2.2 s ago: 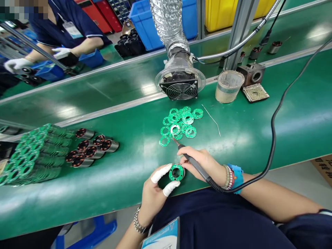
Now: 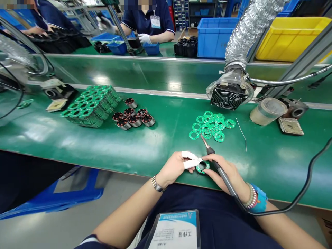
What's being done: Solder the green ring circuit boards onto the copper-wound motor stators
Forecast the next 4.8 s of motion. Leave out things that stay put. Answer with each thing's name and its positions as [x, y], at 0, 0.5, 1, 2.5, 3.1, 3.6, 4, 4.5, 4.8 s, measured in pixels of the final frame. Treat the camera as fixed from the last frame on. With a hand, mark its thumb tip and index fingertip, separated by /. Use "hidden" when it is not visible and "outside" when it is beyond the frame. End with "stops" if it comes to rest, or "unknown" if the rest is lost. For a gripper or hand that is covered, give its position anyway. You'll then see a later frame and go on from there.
soldering iron: [220, 171] [211, 169] [234, 180] [217, 169] [220, 177] [213, 172] [231, 180] [242, 186] [241, 186]
left hand: [200, 163]/[199, 163] [200, 164]/[197, 165] [198, 162]/[196, 164] [193, 167]/[193, 164] [200, 169]/[198, 169] [200, 168]/[197, 169] [198, 168]/[195, 169] stops
right hand: [207, 170]/[204, 160] [202, 163]/[195, 158] [220, 175]/[215, 166] [204, 171]/[199, 159] [204, 172]/[201, 161] [201, 165]/[196, 158] [214, 170]/[209, 164] [222, 179]/[214, 176] [223, 180]/[214, 176]

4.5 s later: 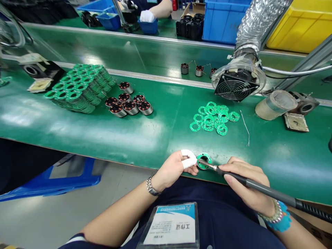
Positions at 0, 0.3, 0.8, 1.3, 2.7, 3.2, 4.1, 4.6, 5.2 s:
soldering iron: [249, 183] [248, 183] [222, 168] [222, 172] [257, 192] [256, 191] [287, 162] [272, 151] [224, 172]
right hand: [227, 174]/[218, 171] [227, 175]/[219, 171] [208, 168]/[202, 156] [208, 169]/[208, 158] [233, 181]/[223, 176] [233, 181]/[223, 176] [268, 152]/[265, 145] [252, 143]/[253, 134] [209, 171]/[207, 158]

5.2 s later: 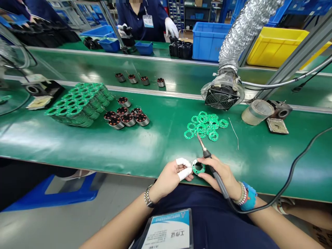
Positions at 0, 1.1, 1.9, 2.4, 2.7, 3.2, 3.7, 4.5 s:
left hand: [195, 171]/[192, 170] [191, 164]/[190, 172] [192, 166]/[189, 169] [197, 163]/[193, 161] [195, 164]/[192, 167] [186, 167]/[189, 162] [191, 164]/[189, 170] [192, 163]/[190, 167]

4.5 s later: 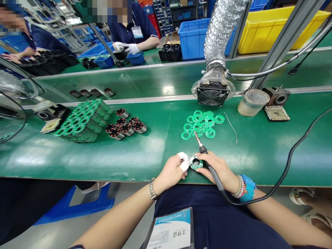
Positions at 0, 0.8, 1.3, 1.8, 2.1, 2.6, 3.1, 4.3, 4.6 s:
soldering iron: [212, 169] [211, 169] [212, 172] [211, 172] [212, 171] [212, 172] [211, 171] [241, 129] [238, 131]
stator topped with green ring board: [196, 163] [196, 164] [197, 165] [197, 166] [197, 165] [197, 165] [197, 166] [160, 42] [119, 91]
left hand: [190, 163]/[188, 167] [193, 161]/[191, 159] [191, 166]/[190, 170] [186, 168]/[190, 168] [191, 164]/[190, 171] [190, 165]/[188, 171] [193, 164]/[190, 169] [179, 87]/[172, 85] [157, 95]/[150, 91]
right hand: [198, 169]/[196, 159] [199, 169]/[196, 159] [198, 173]/[195, 161] [199, 173]/[196, 161] [199, 173]/[196, 162] [199, 173]/[196, 162] [199, 173]/[196, 162] [227, 138]/[229, 129] unknown

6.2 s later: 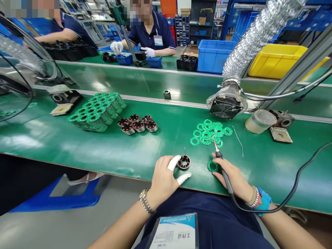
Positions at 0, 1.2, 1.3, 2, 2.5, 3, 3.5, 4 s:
soldering iron: [224, 173] [224, 174] [223, 174] [228, 175] [250, 191] [247, 184] stops
copper-wound motor stator: [184, 163] [190, 164] [189, 164] [189, 167] [192, 167] [194, 163] stops
left hand: [187, 172]/[181, 156] [192, 175]/[195, 157] [192, 174]/[193, 157] [193, 177]/[192, 161] [196, 173]/[201, 161] [197, 168]/[203, 157] stops
right hand: [216, 173]/[212, 162] [216, 170]/[212, 161] [216, 170]/[212, 161] [219, 171]/[216, 163] [232, 183]/[229, 172] [232, 177]/[227, 172] stops

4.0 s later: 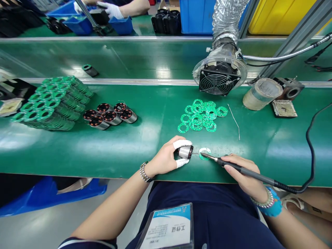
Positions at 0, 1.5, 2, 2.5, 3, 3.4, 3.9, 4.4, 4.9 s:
soldering iron: [243, 170] [240, 171] [240, 171] [241, 171] [240, 171] [240, 171] [240, 172] [241, 172] [279, 145]
right hand: [225, 165]/[220, 161] [223, 166]/[218, 161] [223, 166]/[218, 161] [224, 166]/[219, 161] [224, 166]/[218, 160] [224, 166]/[219, 161] [224, 166]/[218, 160] [223, 165]/[218, 160] [260, 136]/[259, 127]

